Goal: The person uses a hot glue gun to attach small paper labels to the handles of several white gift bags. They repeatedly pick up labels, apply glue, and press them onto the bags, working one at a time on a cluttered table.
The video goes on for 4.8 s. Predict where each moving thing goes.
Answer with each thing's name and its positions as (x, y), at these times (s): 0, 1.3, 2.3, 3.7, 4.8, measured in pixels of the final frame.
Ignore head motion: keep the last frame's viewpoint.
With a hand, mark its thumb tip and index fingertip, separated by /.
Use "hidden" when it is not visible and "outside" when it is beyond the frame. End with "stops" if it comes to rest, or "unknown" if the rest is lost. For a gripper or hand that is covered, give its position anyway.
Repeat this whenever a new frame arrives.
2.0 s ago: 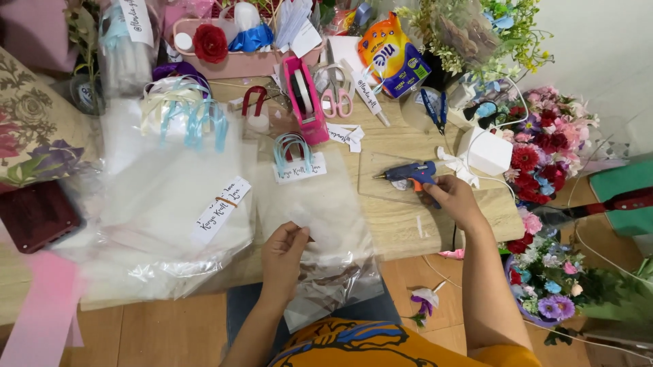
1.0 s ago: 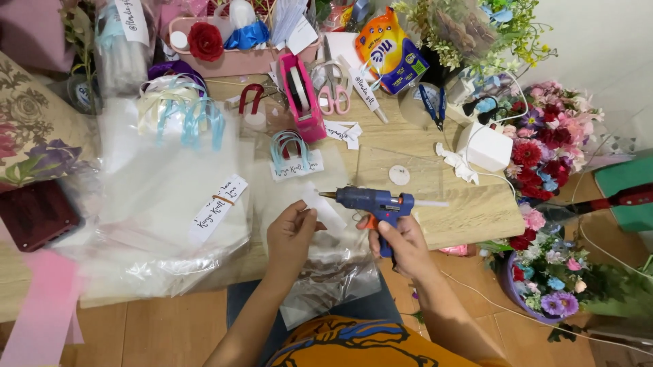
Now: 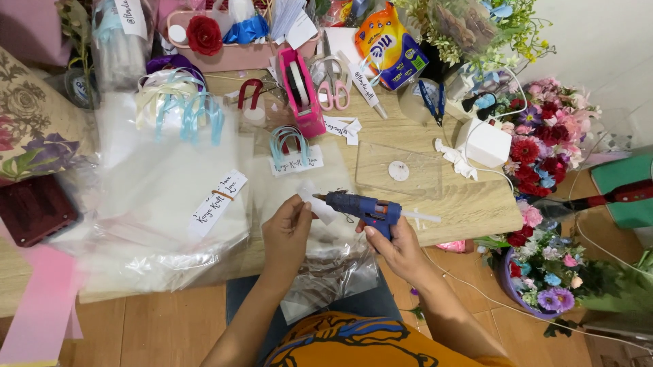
blue hot glue gun: (367, 210) (410, 181) (416, 173) stops
white 'Karya Kraft' paper label: (316, 203) (286, 198) (315, 231) (295, 169) (294, 165)
left hand: (307, 206)/(312, 197) (283, 210)/(277, 195) (313, 236)/(315, 237) (313, 215)/(304, 218) (316, 205)/(285, 177)
right hand: (366, 224)/(365, 225) (413, 197)/(415, 195) (380, 198)/(379, 191) (321, 166)/(320, 165) (316, 164)/(317, 164)

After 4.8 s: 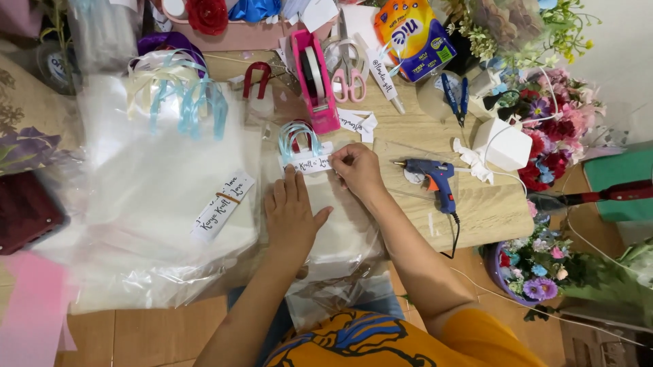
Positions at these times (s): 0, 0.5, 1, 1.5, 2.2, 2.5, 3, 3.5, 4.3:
white 'Karya Kraft' paper label: (309, 163) (309, 164) (309, 162) (310, 166) (310, 166) (312, 172) (319, 180) (327, 191) hidden
clear gift bag with light blue ribbon handles: (326, 232) (326, 232) (326, 232) (326, 232) (327, 238) (329, 241) (329, 243) (359, 280) (335, 244)
left hand: (332, 207)/(298, 176) (331, 208)/(298, 175) (330, 207)/(298, 175) (312, 238)/(286, 225) (293, 254)/(283, 230) (297, 265)/(286, 246) (353, 288)/(351, 279) (333, 295)/(238, 241) (326, 270)/(311, 238)
right hand: (333, 163)/(333, 163) (332, 163)/(334, 162) (336, 178)/(318, 167) (349, 218)/(339, 208) (341, 259)/(331, 248) (327, 266)/(317, 243) (333, 284)/(342, 232) (452, 259)/(453, 256) (357, 194)/(364, 169)

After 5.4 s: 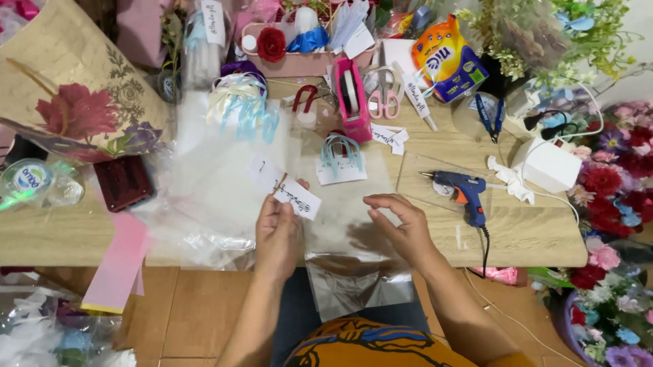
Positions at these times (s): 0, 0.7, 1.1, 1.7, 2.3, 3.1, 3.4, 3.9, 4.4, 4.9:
blue hot glue gun: (465, 188) (465, 188) (465, 188) (465, 188) (465, 188) (465, 188) (465, 188) (468, 186) (469, 184) (487, 175)
rubber-banded bundle of paper labels: (285, 188) (339, 206) (342, 216) (337, 218) (338, 218) (274, 179) (263, 193) stops
white '@flowdie.gift' paper label: (297, 199) (339, 218) (342, 227) (343, 230) (343, 234) (390, 210) (388, 201) (346, 199) stops
left hand: (293, 202)/(291, 180) (329, 213)/(338, 205) (334, 209)/(343, 205) (327, 204)/(344, 205) (329, 198)/(347, 201) (277, 188)/(262, 164) (376, 229)/(371, 207) (336, 209)/(339, 201) (338, 212)/(340, 206) (341, 211)/(344, 203)
right hand: (370, 212)/(364, 202) (350, 244)/(347, 234) (347, 254)/(348, 249) (359, 244)/(362, 238) (352, 260)/(353, 261) (417, 209)/(419, 212) (407, 213)/(408, 212) (467, 202)/(489, 195) (470, 193)/(480, 194) (486, 185)/(487, 188)

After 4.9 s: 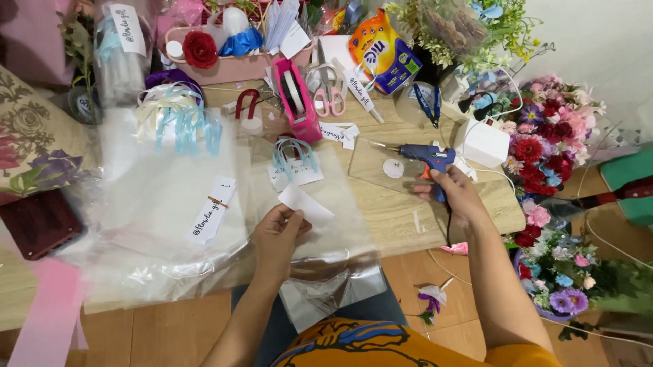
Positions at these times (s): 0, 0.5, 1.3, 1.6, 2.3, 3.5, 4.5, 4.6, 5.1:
blue hot glue gun: (433, 159) (357, 192) (349, 203) (351, 207) (381, 185) (416, 171) stops
white '@flowdie.gift' paper label: (305, 205) (304, 198) (296, 194) (287, 188) (281, 189) (295, 210) (297, 180) stops
left hand: (299, 214)/(302, 205) (295, 207)/(290, 193) (287, 202)/(284, 189) (278, 198)/(274, 188) (274, 200)/(271, 196) (299, 223)/(307, 221) (312, 211)/(297, 198) (311, 211)/(296, 193) (314, 210)/(294, 185)
right hand: (432, 169)/(434, 171) (358, 211)/(362, 197) (354, 224)/(361, 206) (358, 228)/(365, 211) (378, 201)/(386, 192) (338, 213)/(336, 212) (322, 180)/(321, 178) stops

